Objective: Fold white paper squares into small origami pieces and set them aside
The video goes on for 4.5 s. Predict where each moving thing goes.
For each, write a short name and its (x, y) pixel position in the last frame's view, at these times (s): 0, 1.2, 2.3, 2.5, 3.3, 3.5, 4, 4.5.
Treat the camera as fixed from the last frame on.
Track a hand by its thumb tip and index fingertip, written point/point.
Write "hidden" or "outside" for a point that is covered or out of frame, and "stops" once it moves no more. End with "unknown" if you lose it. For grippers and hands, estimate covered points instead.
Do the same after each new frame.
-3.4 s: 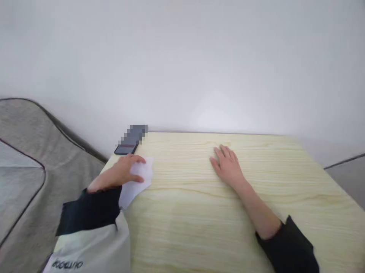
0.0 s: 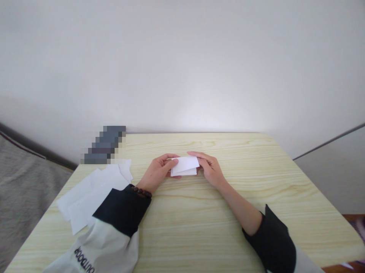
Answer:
left hand: (180, 160)/(180, 159) (179, 158)/(178, 161) (180, 161)/(179, 161) (180, 160)/(179, 161) (181, 152)/(179, 154) (181, 153)/(179, 155) (180, 155)/(179, 157) (179, 156)/(180, 157)
right hand: (198, 158)/(187, 155) (190, 160)/(188, 162) (190, 161)/(189, 163) (190, 162)/(189, 163) (189, 154)/(188, 156) (189, 154)/(188, 157) (188, 157)/(188, 158) (189, 159)/(188, 159)

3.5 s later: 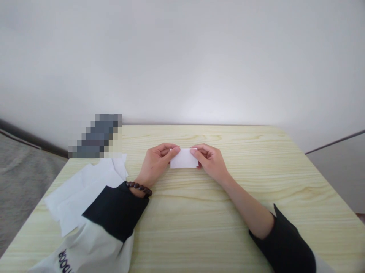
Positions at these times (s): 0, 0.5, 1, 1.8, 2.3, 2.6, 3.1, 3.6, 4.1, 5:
small white paper square: (184, 158) (183, 161) (184, 163) (184, 164) (184, 167) (185, 170) (185, 167) (187, 168) (186, 154) (188, 152)
left hand: (182, 149)/(179, 150) (181, 151)/(179, 152) (180, 153)/(180, 152) (182, 153)/(181, 156) (184, 159)/(183, 159) (185, 161)/(183, 162) (183, 157)/(181, 159) (186, 161)/(184, 161) (187, 146)/(184, 147) (185, 142)/(185, 145)
right hand: (191, 150)/(189, 153) (191, 154)/(189, 155) (191, 156)/(190, 156) (191, 157)/(191, 157) (187, 160)/(187, 161) (188, 161)/(187, 164) (196, 157)/(196, 162) (190, 161)/(189, 165) (189, 145)/(188, 148) (191, 143)/(189, 147)

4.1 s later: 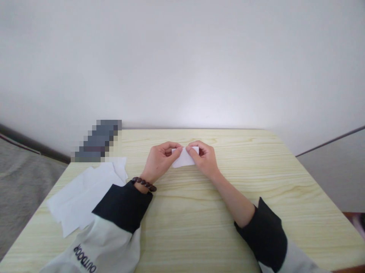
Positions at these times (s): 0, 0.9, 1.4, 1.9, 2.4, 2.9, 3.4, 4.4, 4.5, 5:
left hand: (185, 149)/(183, 151) (183, 146)/(183, 149) (178, 151)/(183, 151) (182, 148)/(181, 156) (185, 150)/(184, 154) (176, 153)/(183, 155) (179, 151)/(181, 149) (179, 166)/(184, 160) stops
right hand: (187, 149)/(186, 151) (188, 147)/(187, 150) (190, 148)/(190, 152) (189, 148)/(187, 154) (188, 151)/(186, 153) (189, 151)/(185, 155) (188, 150)/(189, 152) (187, 152)/(187, 152) (187, 154)/(187, 151) (193, 156)/(186, 154)

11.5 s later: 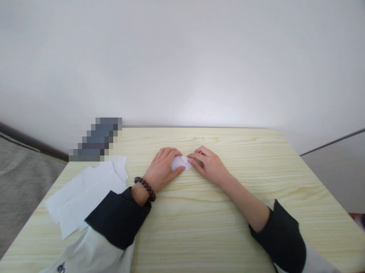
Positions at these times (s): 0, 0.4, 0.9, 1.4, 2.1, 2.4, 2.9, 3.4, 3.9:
small white paper square: (182, 163) (182, 163) (183, 167) (183, 169) (184, 170) (187, 173) (188, 172) (186, 163) (186, 154)
left hand: (183, 166)/(183, 156) (184, 165)/(184, 157) (183, 160)/(184, 162) (183, 159)/(183, 161) (185, 160)/(185, 166) (186, 163)/(185, 172) (186, 164)/(185, 171) (184, 158)/(184, 160) (181, 154)/(178, 151)
right hand: (190, 161)/(187, 158) (192, 161)/(191, 163) (189, 165)/(190, 169) (192, 166)/(190, 169) (192, 165)/(193, 170) (194, 164)/(196, 170) (195, 161)/(196, 167) (192, 164)/(194, 164) (198, 158)/(191, 157)

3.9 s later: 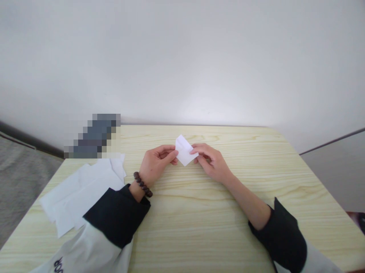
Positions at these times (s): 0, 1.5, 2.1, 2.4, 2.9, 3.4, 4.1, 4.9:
left hand: (181, 152)/(178, 149) (187, 161)/(186, 161) (188, 166)/(187, 164) (188, 168)/(186, 165) (190, 166)/(188, 166) (190, 167)/(189, 163) (190, 166)/(191, 162) (190, 164)/(191, 158)
right hand: (198, 157)/(190, 156) (191, 161)/(191, 162) (190, 162)/(191, 161) (193, 160)/(192, 163) (191, 161)/(192, 163) (191, 160)/(189, 160) (190, 161)/(190, 158) (192, 158)/(194, 165)

